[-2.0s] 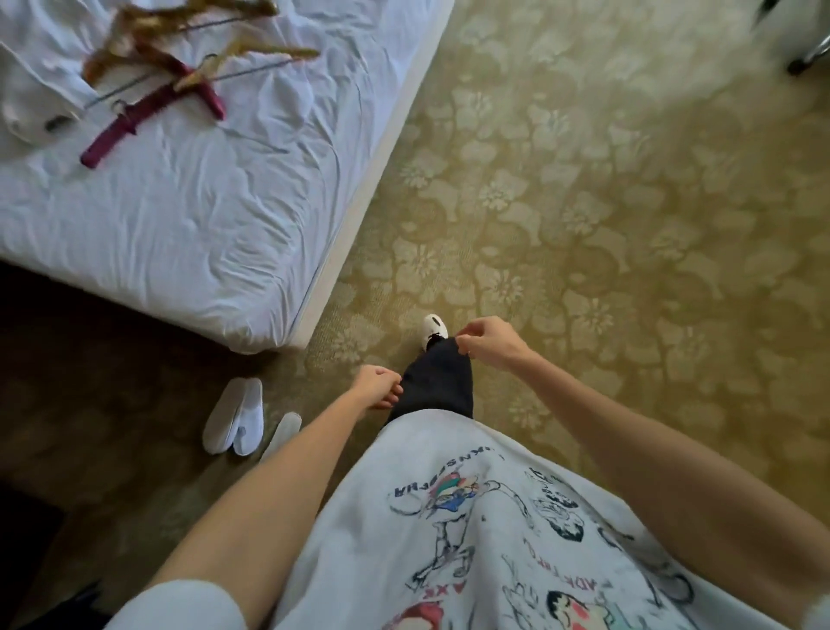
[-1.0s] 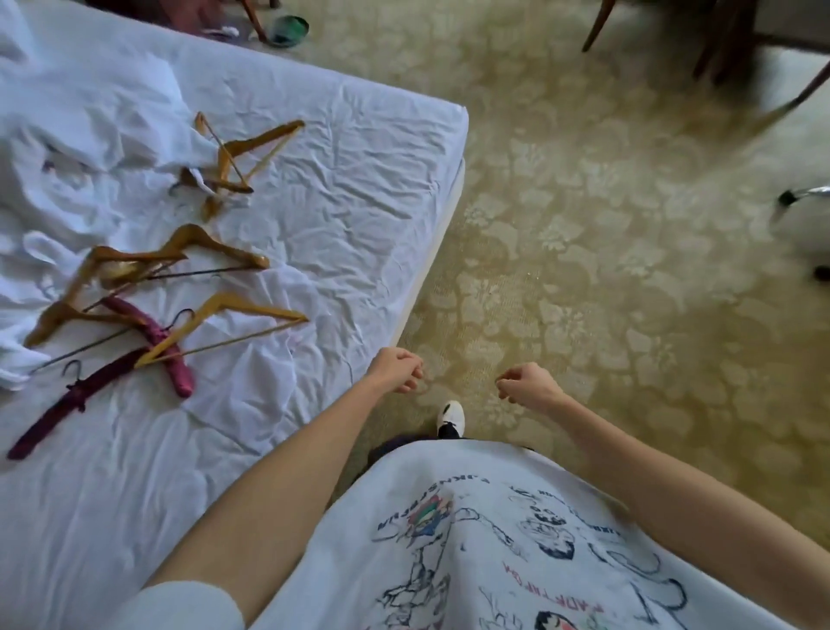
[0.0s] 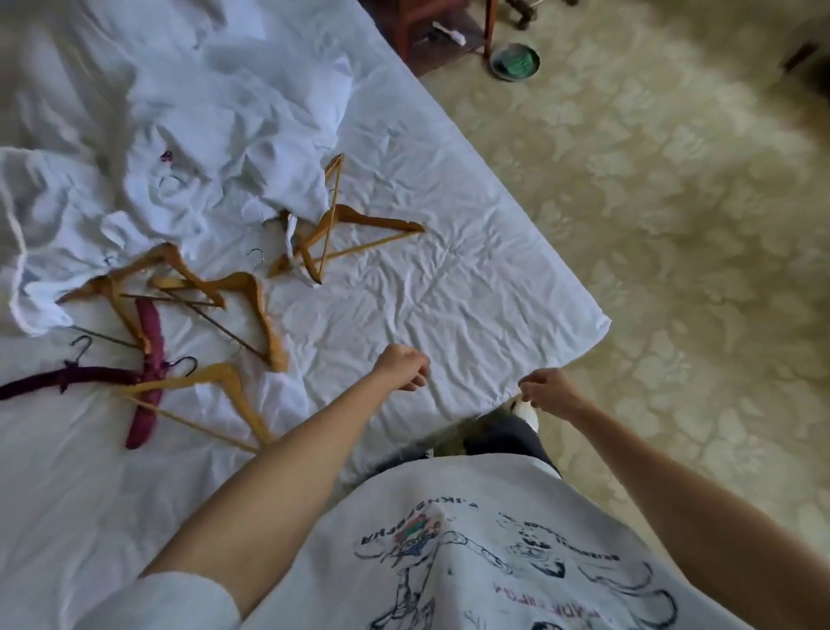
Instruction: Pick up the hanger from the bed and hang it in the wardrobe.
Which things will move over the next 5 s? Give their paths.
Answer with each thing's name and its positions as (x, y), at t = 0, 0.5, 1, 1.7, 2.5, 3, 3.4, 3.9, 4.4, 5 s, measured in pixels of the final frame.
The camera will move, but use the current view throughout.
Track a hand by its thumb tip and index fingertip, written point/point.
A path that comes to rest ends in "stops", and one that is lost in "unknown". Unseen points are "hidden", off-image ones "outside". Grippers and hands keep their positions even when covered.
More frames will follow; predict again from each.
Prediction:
brown wooden hanger: (306, 236) (306, 236) (295, 217) (336, 247) (348, 251) (330, 259) (309, 260) (331, 245) (283, 326) outside
brown wooden hanger: (344, 214) (344, 214) (340, 207) (388, 239) (402, 233) (397, 237) (412, 223) (377, 194) (316, 229) outside
left hand: (425, 361)/(427, 368) (414, 268)/(418, 273) (317, 253)/(315, 258) (356, 289)/(345, 290) (371, 242)/(385, 249) (340, 238)/(356, 249) (330, 250)/(339, 255) (348, 244)/(365, 249) (322, 314)/(348, 314) outside
right hand: (526, 392)/(523, 398) (488, 247)/(485, 255) (388, 216)/(383, 218) (442, 242)/(432, 231) (409, 266)/(407, 268) (379, 269)/(384, 276) (406, 257)/(409, 273) (393, 211)/(394, 236) (351, 247)/(377, 274) outside

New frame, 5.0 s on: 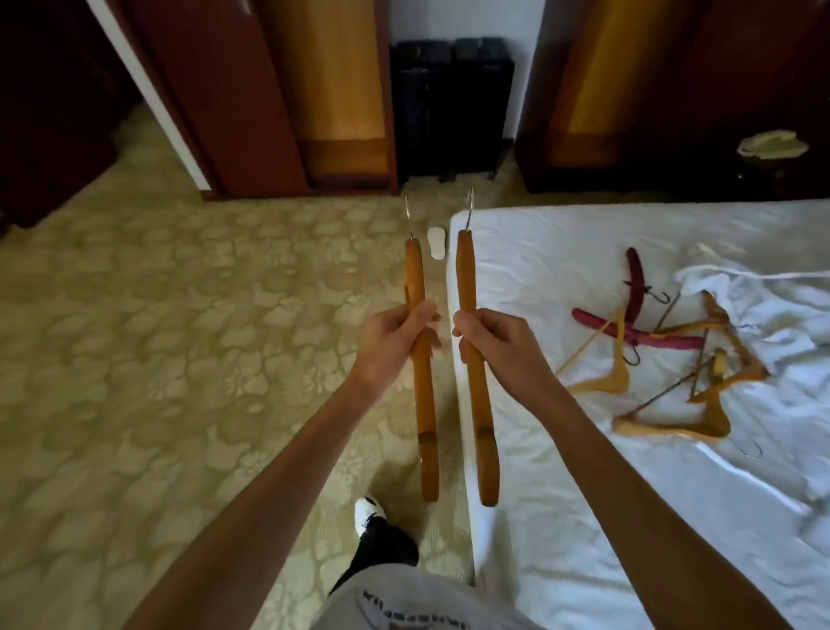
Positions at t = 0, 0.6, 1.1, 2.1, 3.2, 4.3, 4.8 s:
brown wooden hanger: (415, 286) (260, 175) (256, 92) outside outside outside outside
brown wooden hanger: (467, 279) (270, 137) (267, 65) outside outside outside outside
left hand: (430, 302)/(439, 323) (262, 179)/(275, 195) (257, 88)/(267, 103) outside outside outside outside
right hand: (456, 313)/(456, 342) (275, 164)/(285, 195) (270, 90)/(274, 110) outside outside outside outside

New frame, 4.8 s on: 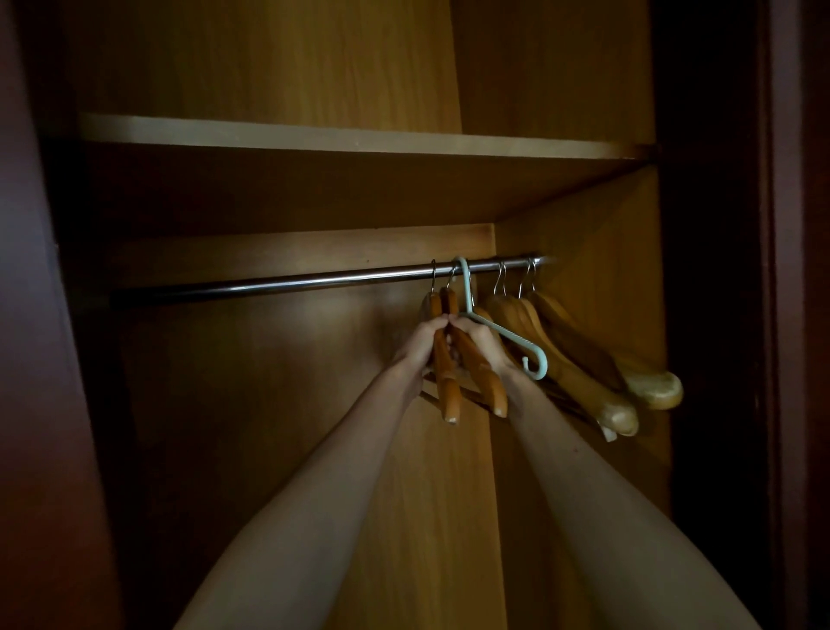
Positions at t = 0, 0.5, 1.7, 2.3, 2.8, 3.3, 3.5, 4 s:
left hand: (447, 319)/(458, 335) (446, 342)/(455, 364) outside unknown
right hand: (449, 316)/(444, 335) (487, 361)/(470, 368) outside unknown

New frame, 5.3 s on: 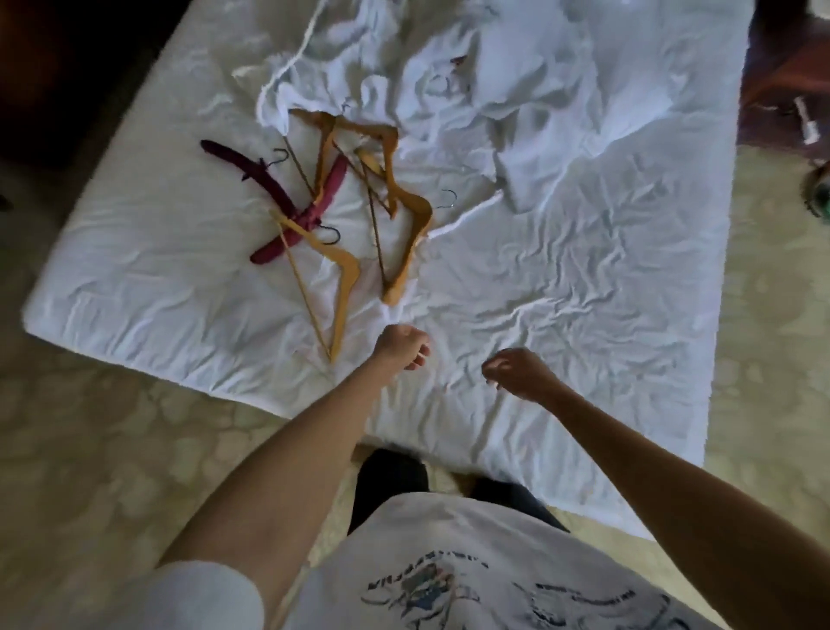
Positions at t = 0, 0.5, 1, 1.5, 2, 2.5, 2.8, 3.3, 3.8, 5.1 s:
thin light wooden hanger: (348, 265) (348, 265) (350, 265) (323, 237) (281, 271) outside outside outside outside hidden
wide-shouldered wooden hanger: (420, 210) (420, 210) (421, 209) (411, 188) (362, 229) (7, 456) outside outside outside hidden
left hand: (424, 337)/(427, 344) (345, 298)/(353, 304) (351, 288)/(340, 293) (331, 263)/(339, 288) (303, 281)/(329, 295) (3, 532)/(62, 525) outside outside outside unknown
right hand: (488, 375)/(487, 379) (401, 275)/(404, 276) (399, 256)/(411, 251) (401, 241)/(404, 248) (381, 280)/(391, 303) (85, 495)/(108, 502) outside outside outside unknown

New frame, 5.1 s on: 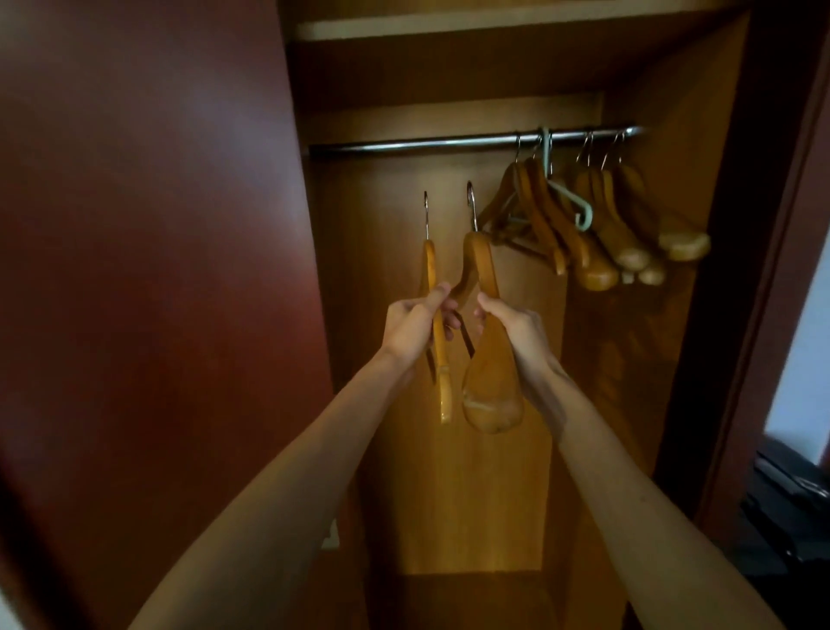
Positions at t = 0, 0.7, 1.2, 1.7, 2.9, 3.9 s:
thin light wooden hanger: (432, 275) (463, 177) (487, 191) (488, 199) hidden hidden
wide-shouldered wooden hanger: (482, 266) (480, 184) (495, 190) (511, 197) hidden hidden
left hand: (445, 286)/(457, 310) (471, 183)/(475, 203) (495, 199)/(499, 218) (490, 220)/(492, 242) outside outside
right hand: (479, 295)/(468, 315) (477, 203)/(467, 215) unknown

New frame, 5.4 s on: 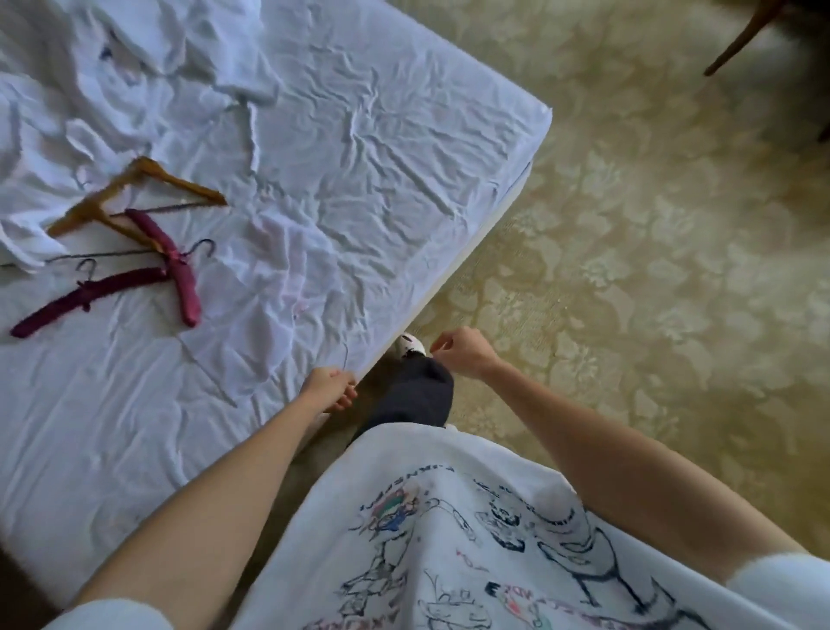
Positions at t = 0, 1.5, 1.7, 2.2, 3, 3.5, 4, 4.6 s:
red padded hanger: (174, 257) (174, 257) (174, 257) (185, 262) (228, 246) (197, 253) (222, 252) (205, 228)
wooden hanger with dark bar: (144, 166) (144, 166) (144, 166) (154, 163) (239, 166) (207, 132) (226, 215) (216, 164)
left hand: (350, 378)/(353, 387) (210, 216)/(221, 217) (196, 249)/(183, 260) (207, 281)/(194, 285) (235, 254)/(226, 240) (164, 245)/(171, 246) (251, 270)/(234, 269) (226, 222)/(238, 226)
right hand: (442, 355)/(433, 356) (248, 170)/(249, 179) (222, 190)/(216, 194) (210, 199)/(216, 191) (283, 194)/(286, 189) (246, 158)/(249, 157) (265, 215)/(264, 212) (244, 182)/(258, 185)

